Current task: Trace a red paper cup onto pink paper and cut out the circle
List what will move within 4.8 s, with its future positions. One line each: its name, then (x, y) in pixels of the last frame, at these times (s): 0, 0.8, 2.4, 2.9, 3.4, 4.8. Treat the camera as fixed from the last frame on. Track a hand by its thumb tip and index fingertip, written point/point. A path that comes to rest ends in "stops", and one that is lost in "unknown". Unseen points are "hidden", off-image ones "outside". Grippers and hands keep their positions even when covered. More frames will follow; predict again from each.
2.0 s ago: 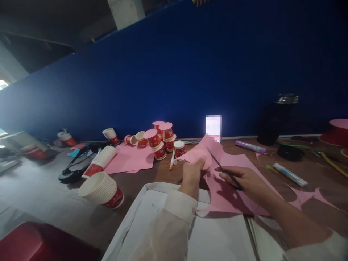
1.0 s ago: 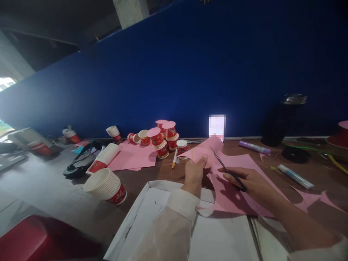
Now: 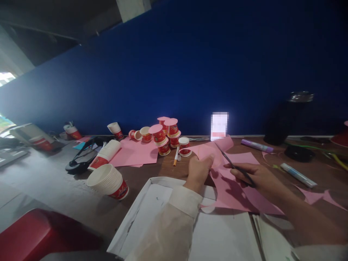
large pink paper sheet: (236, 181) (236, 182) (235, 182) (235, 182) (236, 182) (243, 178)

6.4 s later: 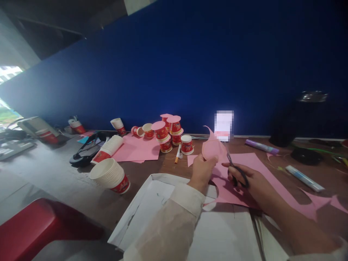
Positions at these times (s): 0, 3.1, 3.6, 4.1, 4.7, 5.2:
left hand: (220, 156)/(214, 159) (214, 149)/(210, 154) (218, 153)/(214, 156) (220, 154)/(215, 159) (219, 154)/(214, 159) unknown

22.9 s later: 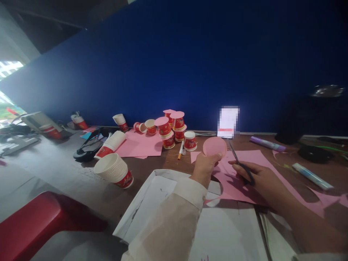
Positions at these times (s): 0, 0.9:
pink paper circle: (215, 148) (240, 119)
left hand: (226, 152)/(218, 153) (250, 119)/(241, 126)

